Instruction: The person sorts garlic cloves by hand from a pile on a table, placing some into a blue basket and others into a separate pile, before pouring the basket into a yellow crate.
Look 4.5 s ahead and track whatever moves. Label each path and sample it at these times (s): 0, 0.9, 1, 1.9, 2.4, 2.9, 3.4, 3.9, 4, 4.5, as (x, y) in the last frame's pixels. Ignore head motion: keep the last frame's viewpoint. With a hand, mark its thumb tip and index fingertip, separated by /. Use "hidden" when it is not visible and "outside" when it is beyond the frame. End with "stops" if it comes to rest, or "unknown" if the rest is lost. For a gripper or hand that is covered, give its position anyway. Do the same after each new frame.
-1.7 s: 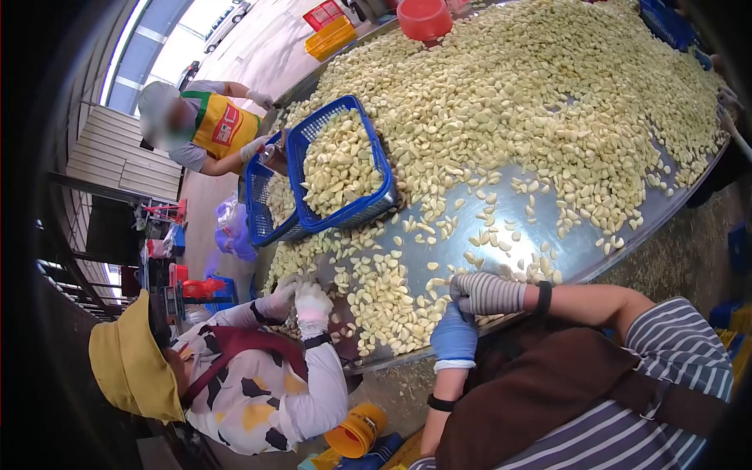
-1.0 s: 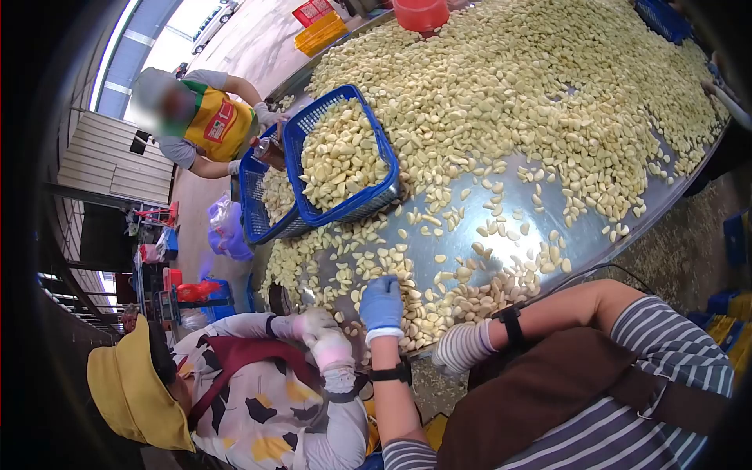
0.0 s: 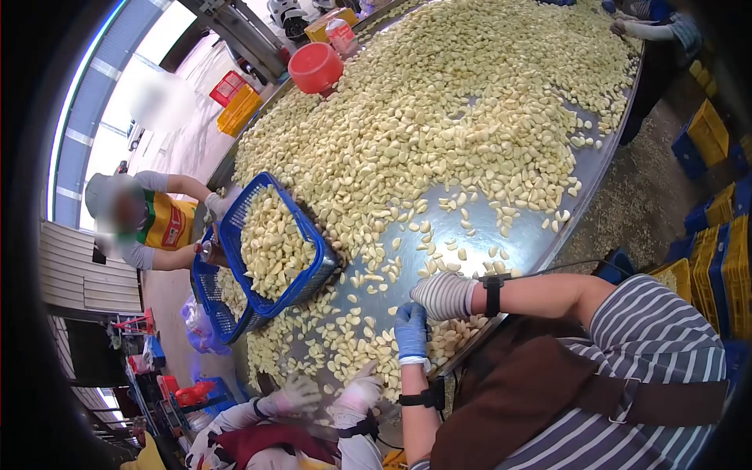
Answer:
left hand: (420, 303)/(421, 306) (446, 232)/(442, 234) (449, 206)/(446, 202) (484, 294)/(485, 299) (396, 325)/(395, 320) (409, 294)/(401, 295) (463, 297)/(459, 286) (471, 283)/(463, 279) (472, 284)/(463, 282) (388, 331)/(393, 331)
right hand: (430, 307)/(428, 300) (576, 264)/(573, 263) (571, 243)/(570, 240) (457, 215)/(453, 206) (522, 238)/(522, 232) (536, 253)/(545, 243) (523, 259)/(526, 246) (476, 163)/(473, 140) (447, 212)/(440, 194) (466, 210)/(468, 206)

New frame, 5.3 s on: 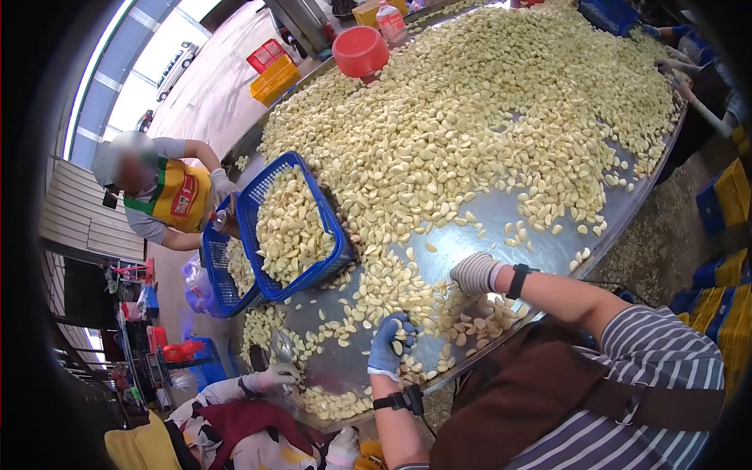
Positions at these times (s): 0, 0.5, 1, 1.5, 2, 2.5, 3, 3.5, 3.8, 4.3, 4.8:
blue plastic basket: (294, 227) (294, 227) (294, 227) (294, 227) (294, 227) (294, 227) (294, 227) (293, 224) (299, 223) (380, 263) (394, 283)
left hand: (393, 319)/(402, 320) (341, 324)/(343, 323) (369, 278)/(365, 275) (386, 258)/(378, 255) (332, 312)/(337, 309) (326, 309)/(337, 309) (373, 308)/(368, 306) (248, 224)/(243, 221) (263, 279)/(253, 276) (365, 360)/(340, 351) (376, 376)/(360, 371)
right hand: (467, 284)/(468, 281) (394, 220)/(396, 218) (420, 241)/(423, 235) (441, 254)/(441, 247) (408, 294)/(408, 292) (371, 276)/(366, 270) (413, 219)/(407, 227) (266, 179)/(281, 159) (319, 231)/(322, 221) (425, 279)/(416, 266) (421, 286)/(408, 281)

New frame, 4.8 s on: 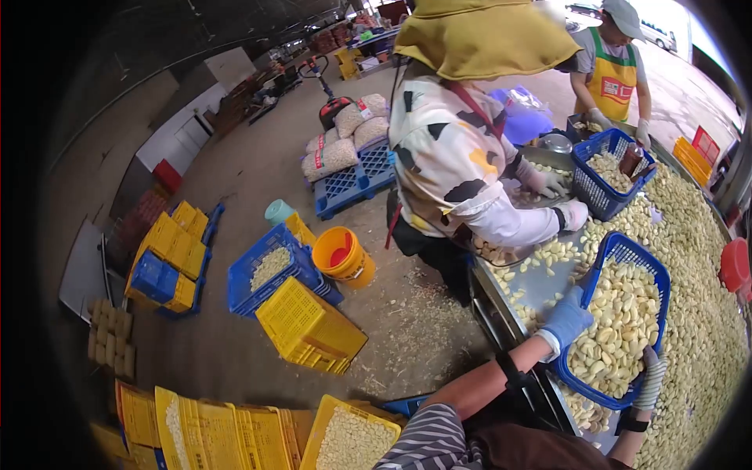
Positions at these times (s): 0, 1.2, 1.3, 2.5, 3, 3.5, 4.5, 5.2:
blue plastic basket: (613, 321) (285, 294) (276, 285) (241, 274) (248, 276) (250, 281) (339, 230) (588, 359)
left hand: (583, 312)/(582, 298) (247, 306)/(242, 299) (244, 301)/(240, 294) (217, 257)/(221, 257) (231, 263)/(234, 264) (230, 266)/(236, 265) (289, 250)/(300, 232) (612, 294)/(640, 288)
right hand: (648, 347)/(645, 335) (269, 263)/(271, 259) (254, 253)/(257, 248) (245, 235)/(246, 238) (254, 236)/(254, 239) (255, 240)/(256, 245) (337, 276)/(365, 259) (660, 392)/(698, 356)

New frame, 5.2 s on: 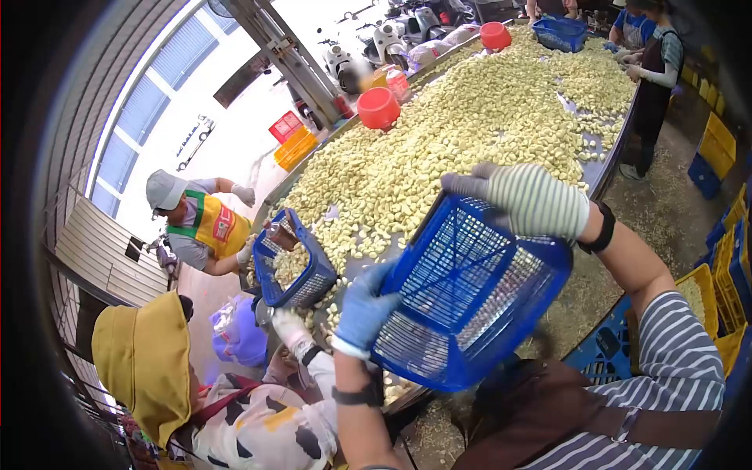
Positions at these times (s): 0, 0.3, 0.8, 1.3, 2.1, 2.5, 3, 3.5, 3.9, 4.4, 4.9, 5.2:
blue plastic basket: (468, 291) (456, 253) (417, 271) (351, 225) (341, 222) (336, 215) stops
left hand: (400, 296)/(393, 261) (488, 293)/(478, 253) (424, 324)/(415, 305) (353, 260)/(350, 257) (343, 255)/(336, 247) (393, 182)/(387, 172) (409, 90)/(404, 97) (441, 81)/(438, 87) (443, 125)/(443, 126) (441, 201)/(435, 203) (463, 200)/(447, 201) (465, 195)/(449, 194)
right hand: (497, 215)/(458, 176) (512, 211)/(510, 192) (460, 275)/(431, 236) (381, 236)/(381, 230) (366, 241)/(356, 228) (440, 174)/(432, 157) (481, 58)/(479, 51) (466, 60)/(470, 64) (465, 84)/(471, 93) (486, 103)/(475, 101) (535, 101)/(531, 105) (522, 126)/(516, 127)

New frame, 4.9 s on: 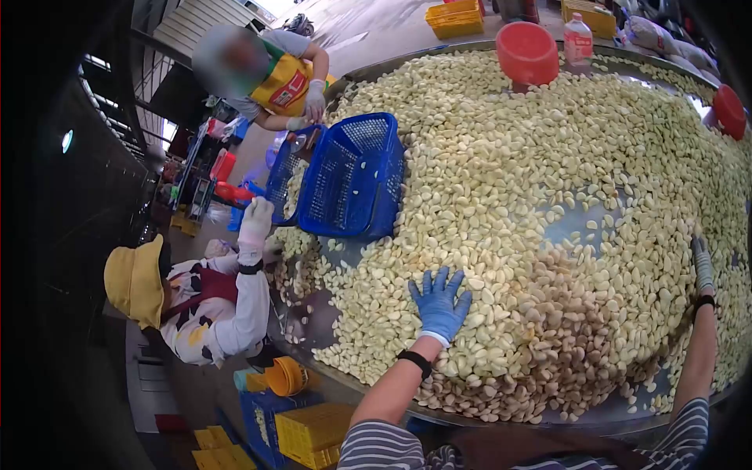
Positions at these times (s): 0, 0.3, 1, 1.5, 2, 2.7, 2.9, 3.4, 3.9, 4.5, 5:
left hand: (468, 294)/(458, 273) (469, 297)/(463, 273) (376, 376)/(385, 370) (332, 343)/(332, 338) (325, 337)/(327, 330) (337, 352)/(340, 347) (341, 355)/(348, 346) (340, 375)/(339, 362) (344, 377)/(345, 367) (324, 356)/(324, 343) (306, 339)/(308, 337)
right hand: (699, 239)/(693, 232) (654, 256)/(650, 245) (525, 358)/(555, 347) (534, 371)/(558, 359) (357, 366)/(364, 358) (349, 360)/(348, 356) (343, 367)/(346, 363) (332, 372)/(333, 367) (334, 379)/(336, 374) (362, 391)/(373, 396) (337, 334)/(339, 327)

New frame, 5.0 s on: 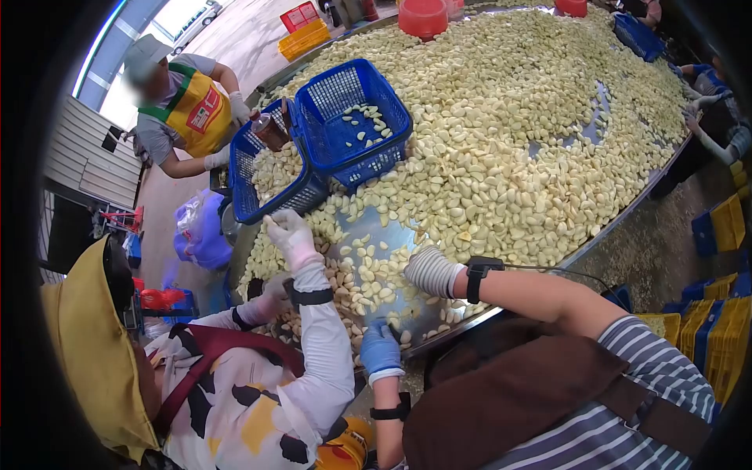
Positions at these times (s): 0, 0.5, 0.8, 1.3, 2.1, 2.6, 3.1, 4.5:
left hand: (384, 326)/(383, 324) (406, 312)/(406, 304) (408, 307)/(405, 307) (391, 318)/(385, 320) (391, 266)/(384, 254) (418, 240)/(412, 232) (426, 252)/(414, 243) (409, 276)/(410, 272)
right hand: (423, 277)/(418, 272) (428, 256)/(428, 255) (438, 284)/(440, 279) (438, 285)/(437, 288) (464, 243)/(461, 237) (464, 251)/(464, 246) (475, 222)/(471, 224) (540, 291)/(538, 281)

